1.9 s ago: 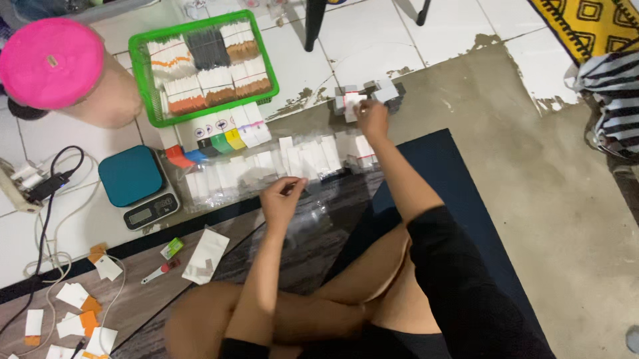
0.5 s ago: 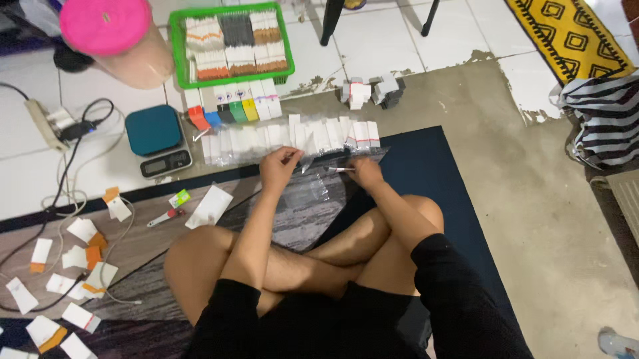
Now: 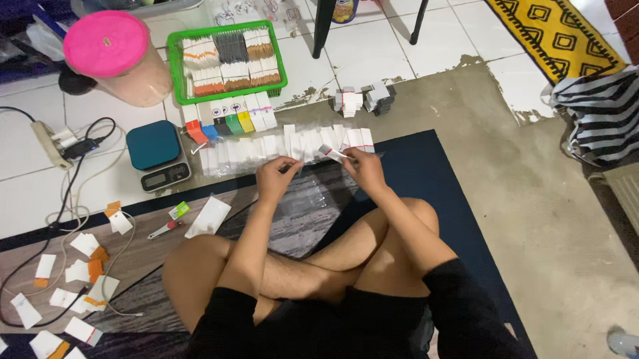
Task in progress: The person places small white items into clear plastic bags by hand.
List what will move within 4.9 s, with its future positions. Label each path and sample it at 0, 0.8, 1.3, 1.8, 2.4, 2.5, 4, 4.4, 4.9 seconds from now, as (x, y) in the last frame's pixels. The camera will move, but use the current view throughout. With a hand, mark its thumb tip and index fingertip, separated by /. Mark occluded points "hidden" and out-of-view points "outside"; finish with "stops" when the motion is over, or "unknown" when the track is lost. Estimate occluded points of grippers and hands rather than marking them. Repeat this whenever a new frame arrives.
white card bundle with red band: (332, 154) (330, 169) (323, 161) (307, 185) (317, 174) (320, 173) (373, 141) stops
clear plastic bag: (308, 166) (313, 176) (314, 172) (307, 184) (317, 176) (320, 175) (373, 144) stops
left hand: (300, 163)/(296, 161) (309, 166)/(310, 165) (311, 167)/(311, 162) (310, 166)/(310, 162) (313, 172)/(306, 156) (315, 171)/(307, 155) (306, 187)/(305, 186) (306, 182)/(303, 197) (305, 178)/(304, 180)
right hand: (344, 161)/(342, 156) (342, 170)/(339, 167) (332, 158)/(333, 147) (319, 170)/(318, 167) (320, 173)/(321, 169) (321, 170)/(321, 166) (320, 188)/(322, 188) (324, 181)/(323, 194) (329, 176)/(329, 177)

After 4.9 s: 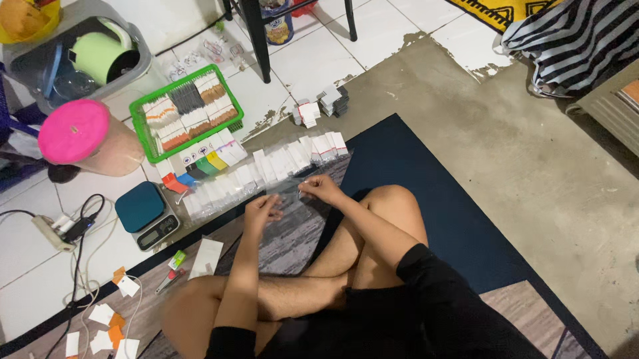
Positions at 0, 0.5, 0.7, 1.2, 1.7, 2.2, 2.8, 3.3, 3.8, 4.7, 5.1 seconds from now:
white card bundle with red band: hidden hidden (309, 112) (309, 112) (310, 115) (302, 141) (288, 171) (281, 179) (270, 170) (275, 190) (299, 174)
clear plastic bag: (289, 194) (284, 189) (280, 188) (270, 173) (273, 161) (273, 167) (261, 186) (257, 194) (260, 185) (274, 192) (297, 177)
left hand: (275, 194)/(277, 196) (267, 185)/(270, 187) (263, 180)/(266, 184) (265, 173)/(264, 173) (271, 170)/(270, 169) (270, 169)/(264, 170) (264, 182)/(261, 181) (255, 182)/(259, 177) (261, 181)/(262, 178) (262, 178)/(252, 169) (285, 185)/(272, 178)
right hand: (299, 186)/(300, 187) (296, 183)/(296, 182) (292, 190)/(292, 187) (314, 116)/(311, 112) (312, 111)/(311, 103) (293, 145)/(293, 140) (298, 177)/(295, 171) (288, 183)/(284, 178) (283, 165)/(278, 151) (282, 195)/(284, 192) (304, 172)/(304, 169)

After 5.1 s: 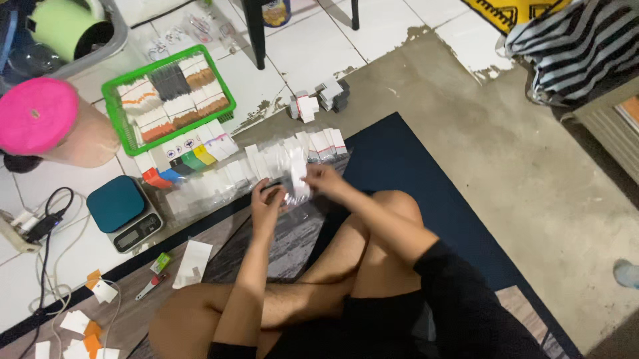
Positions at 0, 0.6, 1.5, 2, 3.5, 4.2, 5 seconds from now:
white card bundle with red band: (299, 177) (339, 136) stops
clear plastic bag: (298, 182) (339, 139) stops
white card bundle with red band: (307, 107) (307, 107) (307, 107) (307, 107) (290, 118) (292, 188) (279, 206)
clear plastic bag: hidden (277, 208) (284, 197) (286, 194) (261, 171) (270, 200) (278, 210)
left hand: (285, 191)/(271, 182) (272, 220)/(270, 215) (273, 197)/(274, 198) (263, 191)/(265, 191) (259, 171)/(253, 174) (262, 195)/(258, 196) (273, 194)/(273, 189)
right hand: (303, 176)/(303, 171) (334, 149)/(344, 137) (291, 188)/(293, 187) (294, 185)/(294, 183) (290, 123)/(295, 117) (296, 192)/(295, 185) (287, 192)/(283, 183)

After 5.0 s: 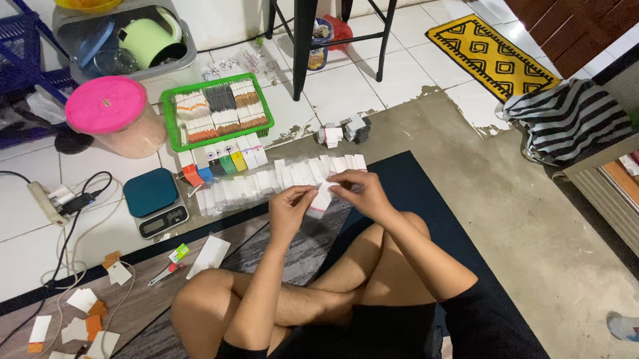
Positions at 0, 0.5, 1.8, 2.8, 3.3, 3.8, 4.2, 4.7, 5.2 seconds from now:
white card bundle with red band: (321, 199) (320, 216) (353, 239) (357, 224) (361, 226) (348, 198) (377, 141) (368, 159) (368, 153)
clear plastic bag: (318, 203) (322, 214) (357, 237) (361, 221) (361, 219) (346, 203) (377, 145) (368, 161) (369, 155)
clear plastic bag: hidden hidden hidden hidden hidden (335, 240) (333, 241) (337, 234) (334, 220)
left hand: (315, 190)/(315, 186) (323, 199)/(318, 189) (358, 261)/(344, 227) (348, 232)/(339, 218) (345, 229)/(341, 227) (335, 229)/(332, 225) (333, 236)/(330, 235) (343, 230)/(340, 228) (334, 215)/(334, 213)
right hand: (329, 188)/(328, 180) (330, 203)/(331, 198) (372, 226)/(368, 221) (379, 223)/(385, 202) (377, 222)/(381, 211) (356, 201)/(356, 197) (378, 145)/(381, 142) (352, 170)/(354, 162) (374, 161)/(375, 154)

